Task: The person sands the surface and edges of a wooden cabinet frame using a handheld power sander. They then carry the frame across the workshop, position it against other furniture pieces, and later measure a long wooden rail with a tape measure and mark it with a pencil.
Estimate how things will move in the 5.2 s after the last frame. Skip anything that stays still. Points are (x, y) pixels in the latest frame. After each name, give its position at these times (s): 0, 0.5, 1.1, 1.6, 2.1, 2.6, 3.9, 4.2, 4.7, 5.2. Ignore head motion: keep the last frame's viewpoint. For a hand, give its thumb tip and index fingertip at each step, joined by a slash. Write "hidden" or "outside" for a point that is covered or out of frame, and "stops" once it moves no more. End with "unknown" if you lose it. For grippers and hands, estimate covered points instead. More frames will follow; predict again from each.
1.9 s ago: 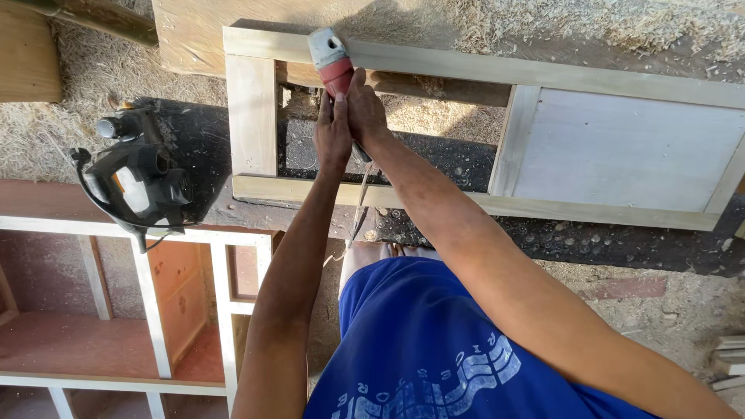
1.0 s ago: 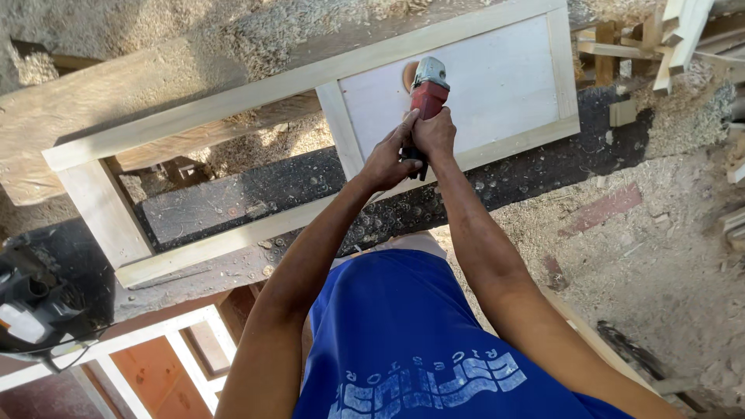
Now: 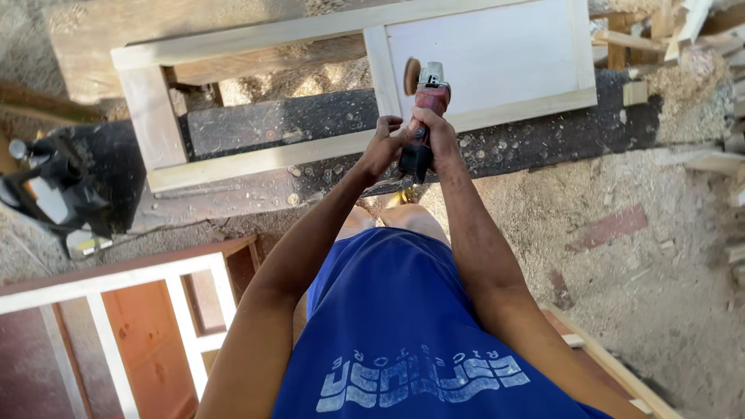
red handheld power sander: (430, 107) (351, 139) (285, 179) (242, 178) (236, 175) (248, 140) (256, 147) (256, 147) (256, 147) hidden
wooden door frame with plywood panel: (363, 91) (363, 91) (363, 91) (350, 68) (341, 62) (322, 40) (363, 42) (398, 60) (508, 156) (621, 275)
left hand: (416, 120)/(403, 116) (369, 151)/(361, 137) (316, 176)/(274, 187) (273, 168)/(237, 194) (263, 160)/(228, 191) (278, 136)/(230, 151) (324, 25)/(335, 29) (368, 4)/(397, 27) (530, 150)/(544, 175) (641, 339)/(615, 321)
right hand: (420, 109)/(412, 116) (350, 140)/(340, 139) (323, 163)/(323, 133) (302, 154)/(293, 117) (283, 122)/(276, 97) (222, 58)/(223, 40) (399, 59)/(389, 42) (461, 67)/(464, 29) (525, 164)/(531, 153) (648, 312)/(648, 310)

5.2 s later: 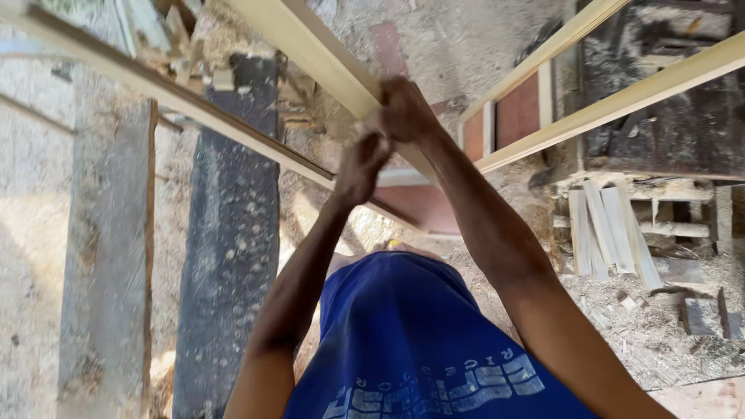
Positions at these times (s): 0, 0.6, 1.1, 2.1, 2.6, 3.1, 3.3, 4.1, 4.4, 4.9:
wooden door frame with plywood panel: (338, 134) (463, 59) (535, 21) (630, 10) outside outside outside outside outside (547, 18)
wooden door frame with plywood panel: (570, 87) (570, 87) (570, 87) (570, 87) (570, 87) (570, 87) (615, 50) (510, 8) (483, 19) (448, 50)
left hand: (384, 140)/(390, 140) outside outside outside outside outside outside outside outside outside
right hand: (363, 123)/(367, 118) (494, 96)/(502, 85) (548, 102)/(555, 90) (589, 118)/(588, 121) (698, 49)/outside (743, 11)/outside (706, 19)/outside (604, 14)/outside (551, 65)/outside (508, 96)/(543, 34)

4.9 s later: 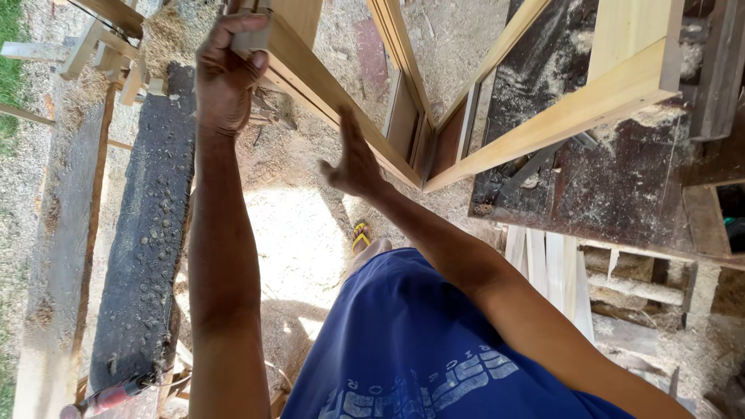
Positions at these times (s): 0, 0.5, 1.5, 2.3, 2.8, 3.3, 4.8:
wooden door frame with plywood panel: (338, 87) (360, 101) (370, 96) (394, 113) (465, 132) (494, 108) (474, 105)
wooden door frame with plywood panel: (349, 81) (362, 93) (372, 86) (396, 110) (463, 142) (509, 119) (491, 141)
left hand: (267, 53)/(255, 27) (294, 53)/(286, 45) (309, 58)/(300, 28) (357, 64)/(354, 44) (507, 90)/(511, 50) (577, 119)/(601, 82) (483, 384)/(506, 392)
right hand: (320, 159)/(344, 102) (320, 148)/(351, 95) (353, 153)/(382, 104) (370, 164)/(407, 121) (434, 139)/(470, 123) (483, 160)/(502, 154) (497, 418)/(502, 402)

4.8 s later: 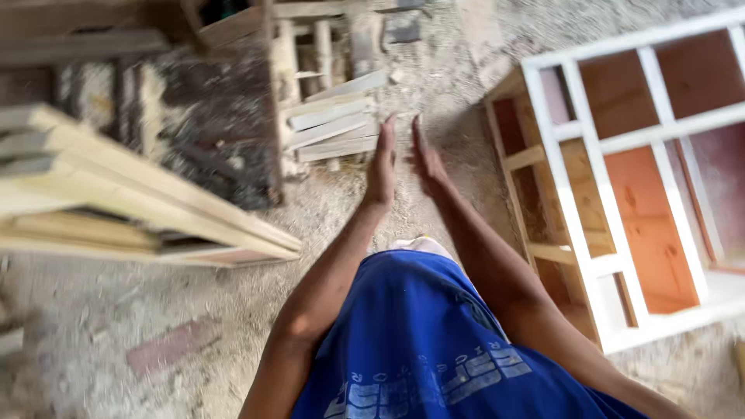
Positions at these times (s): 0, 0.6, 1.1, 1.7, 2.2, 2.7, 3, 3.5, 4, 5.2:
left hand: (379, 134)/(391, 116) (615, 216)/(601, 200) (648, 254)/(644, 255) (651, 262)/(651, 244) (655, 290)/(636, 267) (647, 289)/(649, 257) (652, 292)/(651, 265) (657, 297)/(644, 271) (659, 292)/(643, 270) (633, 1)/outside
right hand: (415, 116)/(412, 117) (700, 212)/(688, 194) (732, 273)/(723, 267) (717, 295)/(680, 282) (722, 305)/(686, 288) (712, 298)/(677, 288) (714, 299)/(677, 289) (720, 305)/(684, 298) (718, 291)/(689, 285) (630, 5)/(619, 11)

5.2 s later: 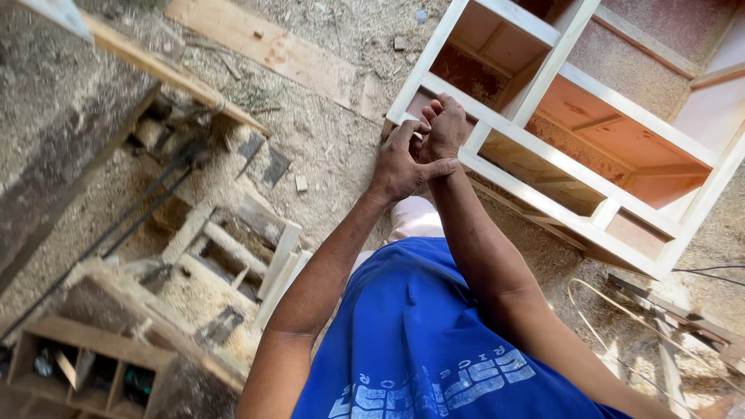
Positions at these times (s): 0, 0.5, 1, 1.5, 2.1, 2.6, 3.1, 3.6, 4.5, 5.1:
large wooden cabinet with shelves: (605, 105) (605, 105) (605, 105) (605, 105) (605, 105) (605, 105) (605, 105) (605, 105) (605, 105) outside
left hand: (453, 167)/(426, 139) outside outside outside outside outside outside outside outside outside
right hand: (445, 94)/(439, 98) outside outside outside outside outside outside outside outside outside

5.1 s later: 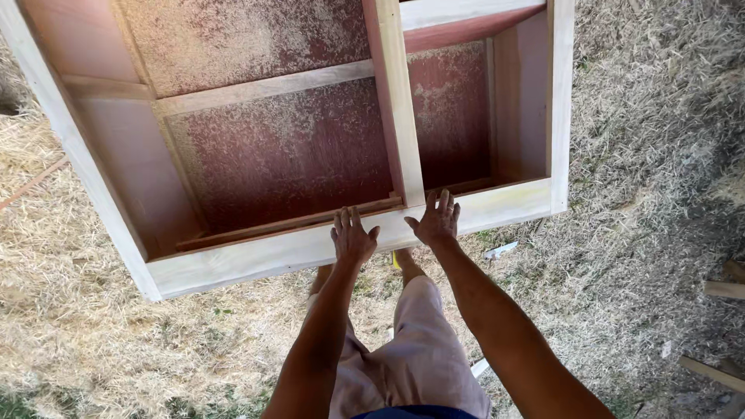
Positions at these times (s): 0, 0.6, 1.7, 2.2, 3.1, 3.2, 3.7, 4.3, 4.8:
large wooden cabinet with shelves: (309, 81) (304, 66) (326, 131) (336, 174) (357, 238) (363, 243) (337, 232) (320, 244) (332, 264)
left hand: (378, 229)/(352, 207) (389, 209)/(362, 208) (437, 335)/(396, 324) (445, 390)/(404, 374) outside outside outside outside outside
right hand: (407, 217)/(436, 188) (403, 217)/(424, 190) (444, 353)/(454, 315) (455, 416)/(459, 368) outside/(474, 404) outside/(477, 408) outside outside outside

